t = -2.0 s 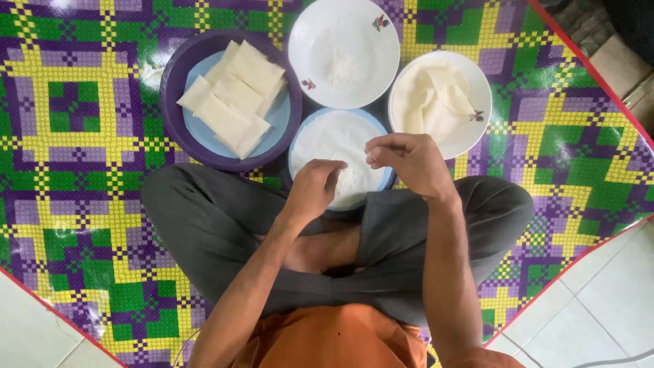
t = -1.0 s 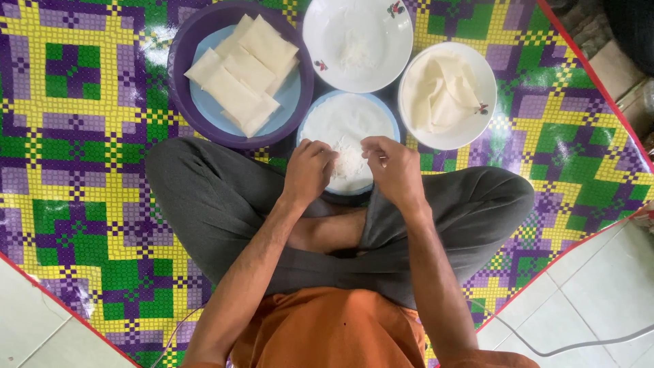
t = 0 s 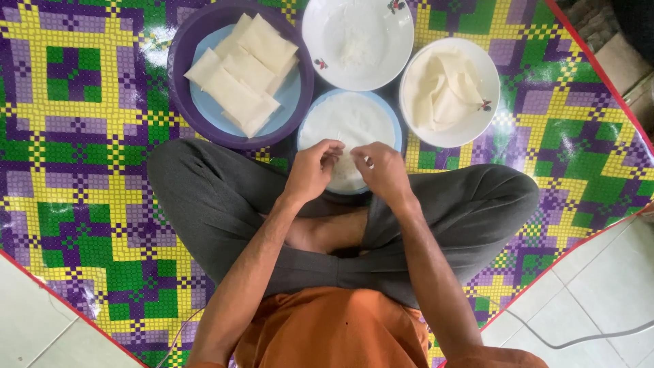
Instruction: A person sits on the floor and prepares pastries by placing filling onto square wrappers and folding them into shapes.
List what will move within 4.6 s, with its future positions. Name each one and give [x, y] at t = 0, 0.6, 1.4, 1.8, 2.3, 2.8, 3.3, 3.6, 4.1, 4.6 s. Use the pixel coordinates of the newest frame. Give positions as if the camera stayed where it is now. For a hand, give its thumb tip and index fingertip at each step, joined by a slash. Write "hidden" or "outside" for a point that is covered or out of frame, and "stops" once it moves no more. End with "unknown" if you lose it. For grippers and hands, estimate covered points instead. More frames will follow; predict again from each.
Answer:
shredded white filling: [346, 164] [349, 163] [353, 167] [356, 166] [357, 163] [355, 156] [353, 150] [354, 154] [358, 161] [354, 159]
left hand: [334, 158]/[344, 146] [337, 170]/[341, 147] [346, 172]/[346, 158] [348, 165]/[347, 156] [344, 155]/[354, 144] [356, 157]/[352, 142] [360, 169]/[357, 162] [353, 170]/[355, 167] [343, 160]/[352, 145] [337, 147]/[350, 129]
right hand: [361, 156]/[353, 150] [368, 155]/[362, 147] [362, 162]/[359, 156] [367, 157]/[369, 153] [377, 151]/[367, 143] [357, 165]/[360, 151] [363, 165]/[359, 163] [365, 169]/[364, 165] [378, 154]/[369, 145] [369, 149]/[358, 144]

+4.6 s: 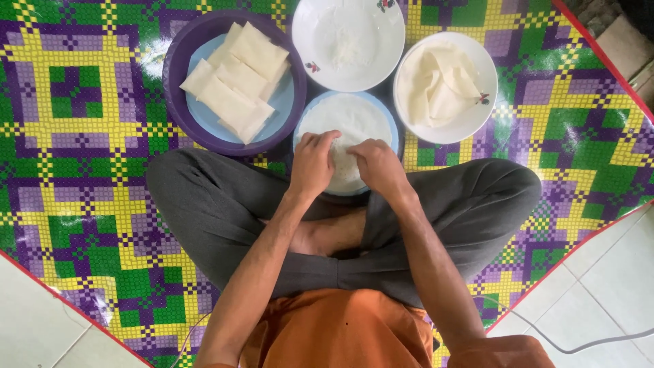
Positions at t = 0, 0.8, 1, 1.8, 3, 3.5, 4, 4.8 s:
left hand: [327, 151]/[339, 133] [339, 163]/[349, 157] [336, 166]/[337, 163] [336, 166]/[337, 162] [338, 165]/[340, 159] [341, 171]/[342, 152] [343, 175]/[343, 163] [342, 177]/[351, 154]
right hand: [359, 152]/[348, 147] [356, 171]/[353, 162] [366, 162]/[358, 155] [362, 165]/[354, 157] [360, 159]/[352, 154] [357, 167]/[355, 156] [383, 147]/[378, 139] [379, 127]/[380, 122]

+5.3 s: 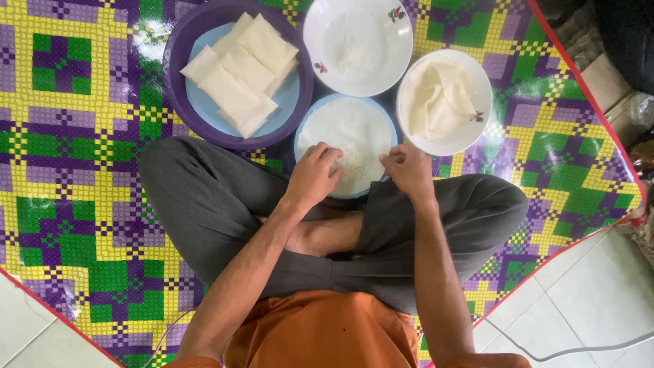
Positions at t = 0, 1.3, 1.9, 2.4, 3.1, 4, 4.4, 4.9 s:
left hand: [340, 169]/[342, 155] [336, 155]/[334, 147] [354, 145]/[349, 134] [356, 134]/[348, 130] [343, 138]/[341, 118] [344, 148]/[359, 126] [334, 156]/[359, 123] [319, 154]/[308, 132]
right hand: [384, 158]/[389, 156] [365, 146]/[361, 144] [372, 143]/[370, 144] [361, 148]/[358, 147] [357, 182]/[364, 175] [355, 182]/[351, 166] [357, 179]/[351, 158] [358, 178]/[348, 154]

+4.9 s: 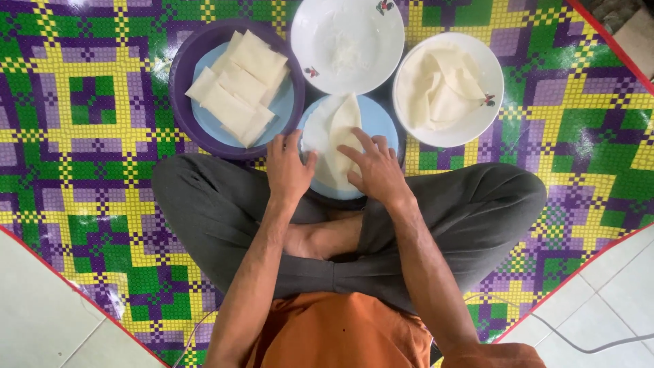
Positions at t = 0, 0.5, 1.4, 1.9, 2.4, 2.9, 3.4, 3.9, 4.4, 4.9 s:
thin pastry wrapper: [335, 143] [343, 141] [344, 143] [346, 143] [348, 147] [345, 148] [339, 159] [338, 156] [342, 157] [351, 161]
left hand: [312, 154]/[299, 133] [336, 148]/[328, 146] [345, 158]/[347, 142] [349, 165]/[346, 142] [344, 138]/[356, 136] [342, 131]/[342, 126] [326, 167]/[315, 163] [326, 166]/[312, 166] [336, 156]/[341, 151] [353, 140]/[349, 136]
right hand: [354, 174]/[342, 151] [352, 172]/[339, 149] [364, 152]/[357, 143] [361, 151]/[364, 147] [361, 155]/[363, 149] [351, 171]/[366, 160] [355, 134]/[360, 125] [337, 157]/[329, 143] [358, 138]/[359, 122] [372, 142]/[385, 117]

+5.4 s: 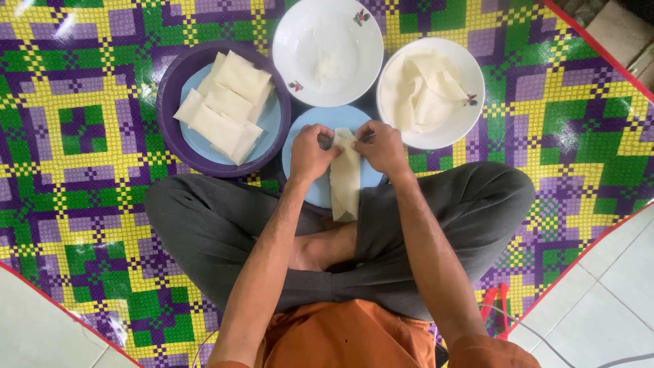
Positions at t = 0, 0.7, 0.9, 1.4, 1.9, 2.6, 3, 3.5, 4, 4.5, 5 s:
thin pastry wrapper: [345, 174] [339, 173] [342, 174] [340, 173] [341, 171] [342, 171] [341, 178] [340, 184] [340, 186] [331, 178] [322, 168]
left hand: [340, 151]/[330, 137] [333, 144]/[327, 137] [332, 145]/[332, 125] [328, 145]/[328, 126] [332, 139]/[329, 131] [335, 142]/[333, 130] [333, 145]/[333, 140] [331, 152]/[326, 152] [331, 173]/[327, 156] [318, 177]/[311, 168] [306, 177]/[310, 175]
right hand: [357, 148]/[358, 138] [347, 144]/[343, 129] [349, 140]/[344, 132] [346, 139]/[340, 131] [351, 134]/[348, 127] [351, 135]/[345, 130] [352, 142]/[347, 139] [353, 151]/[348, 147] [338, 174]/[342, 154] [326, 185]/[323, 159] [334, 190]/[319, 164]

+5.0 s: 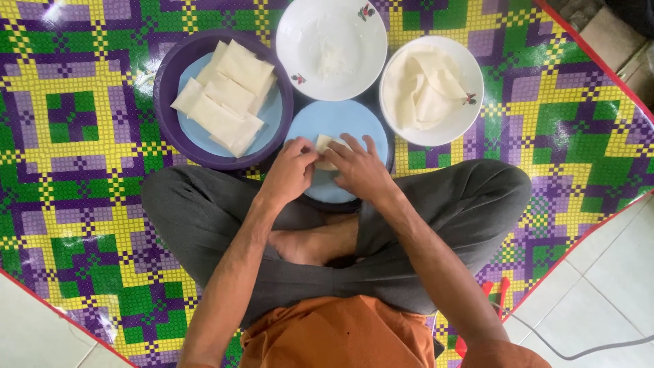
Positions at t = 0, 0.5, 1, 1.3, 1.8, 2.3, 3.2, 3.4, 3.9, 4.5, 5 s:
thin pastry wrapper: [329, 154] [339, 155] [327, 134] [327, 136] [326, 136] [327, 136] [326, 143] [325, 142] [319, 135] stops
left hand: [314, 162]/[318, 160] [317, 157]/[324, 151] [325, 173]/[331, 167] [327, 175]/[326, 162] [327, 172]/[325, 170] [329, 178]/[326, 173] [324, 142]/[320, 135] [322, 140]/[319, 126] [329, 174]/[328, 164] [324, 160]/[324, 164] [326, 166]/[332, 167]
right hand: [340, 178]/[326, 151] [361, 169]/[355, 143] [354, 128]/[356, 127] [338, 179]/[344, 154] [345, 171]/[345, 166] [344, 165]/[339, 156] [343, 167]/[341, 161] [343, 165]/[342, 159] [344, 162]/[347, 159] stops

